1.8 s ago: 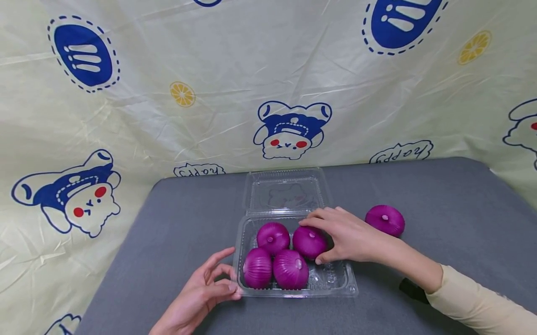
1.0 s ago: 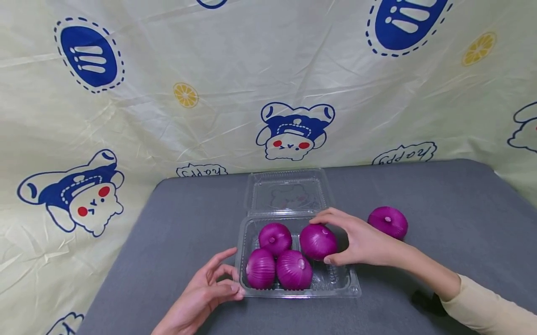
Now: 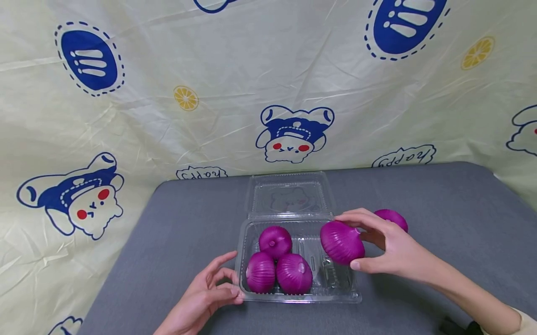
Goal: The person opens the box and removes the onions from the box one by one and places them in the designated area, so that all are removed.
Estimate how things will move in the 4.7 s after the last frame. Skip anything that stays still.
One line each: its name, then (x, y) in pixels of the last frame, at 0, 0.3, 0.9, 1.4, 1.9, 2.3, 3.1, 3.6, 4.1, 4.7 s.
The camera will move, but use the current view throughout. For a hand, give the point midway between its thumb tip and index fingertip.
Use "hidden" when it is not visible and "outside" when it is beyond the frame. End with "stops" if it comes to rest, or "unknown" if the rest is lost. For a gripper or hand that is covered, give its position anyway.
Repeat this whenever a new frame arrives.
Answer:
purple onion: (341, 242) (362, 237) (400, 234) (430, 233) (433, 232) (434, 229) (428, 224) stops
right hand: (351, 238) (370, 235) (406, 231) (432, 228) (435, 228) (435, 227) (429, 222) (427, 223) (434, 224) (407, 229)

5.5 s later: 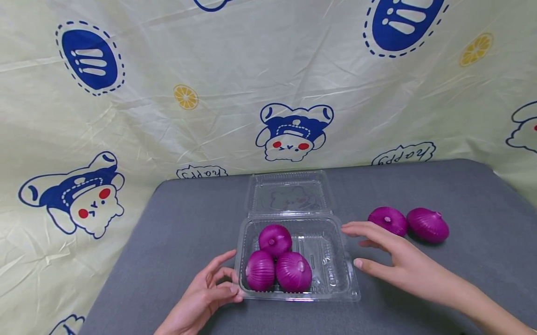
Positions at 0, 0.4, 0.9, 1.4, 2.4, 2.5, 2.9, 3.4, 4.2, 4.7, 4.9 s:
purple onion: (294, 272) (294, 272) (294, 272) (294, 272) (292, 273) (292, 273) (292, 271) (297, 266) (324, 268) (339, 266) (347, 263)
right hand: (355, 246) (335, 255) (314, 261) (302, 260) (295, 268) (294, 268) (296, 268) (302, 265) (331, 267) (346, 265) (354, 265)

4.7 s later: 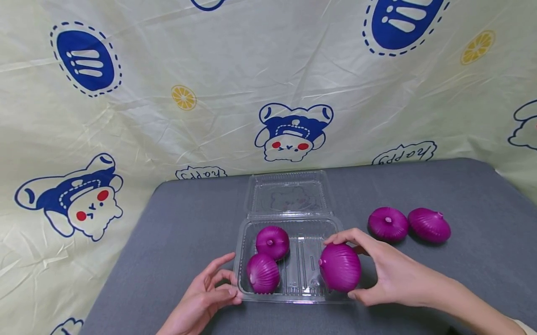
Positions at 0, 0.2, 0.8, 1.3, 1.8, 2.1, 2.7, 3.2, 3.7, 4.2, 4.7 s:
purple onion: (340, 267) (347, 265) (367, 262) (381, 266) (392, 267) (398, 266) (405, 263) stops
right hand: (346, 267) (354, 266) (371, 262) (382, 266) (391, 267) (399, 267) (408, 264) (411, 261) (411, 260) (413, 259) (409, 260)

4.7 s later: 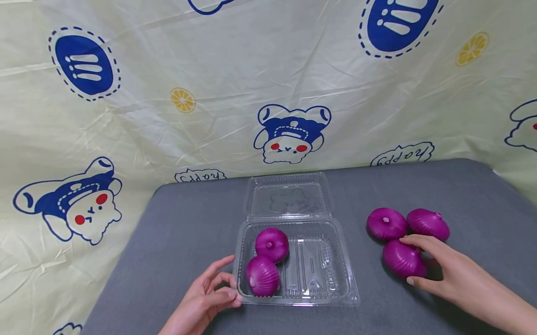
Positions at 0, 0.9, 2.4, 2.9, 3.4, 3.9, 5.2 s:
purple onion: (263, 276) (263, 276) (263, 276) (262, 276) (262, 278) (264, 276) (298, 265)
right hand: (408, 260) (356, 262) (277, 272) (272, 271) (270, 275) (272, 274) (302, 266)

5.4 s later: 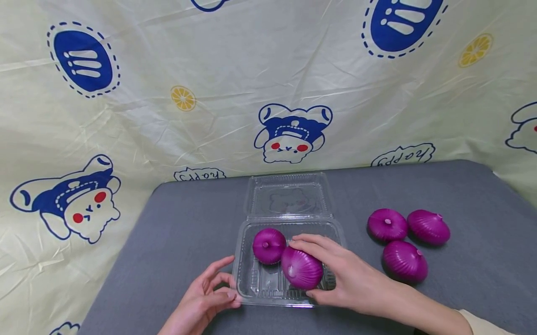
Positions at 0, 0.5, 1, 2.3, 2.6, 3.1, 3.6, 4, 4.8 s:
purple onion: (302, 267) (314, 269) (331, 271) (406, 258) (422, 256) (447, 250) (460, 249) (462, 254) (457, 264)
right hand: (307, 268) (320, 268) (337, 274) (404, 257) (420, 253) (445, 249) (452, 242) (457, 246) (454, 259)

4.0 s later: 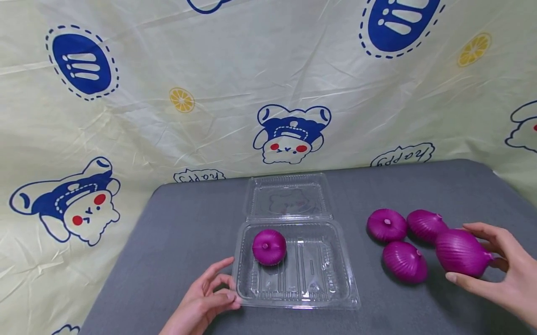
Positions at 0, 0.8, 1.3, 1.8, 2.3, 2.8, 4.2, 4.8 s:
purple onion: (461, 254) (457, 264) (451, 262) (447, 261) stops
right hand: (457, 246) (454, 259) (449, 258) (451, 258) (453, 259) (428, 254) (328, 270) (299, 269)

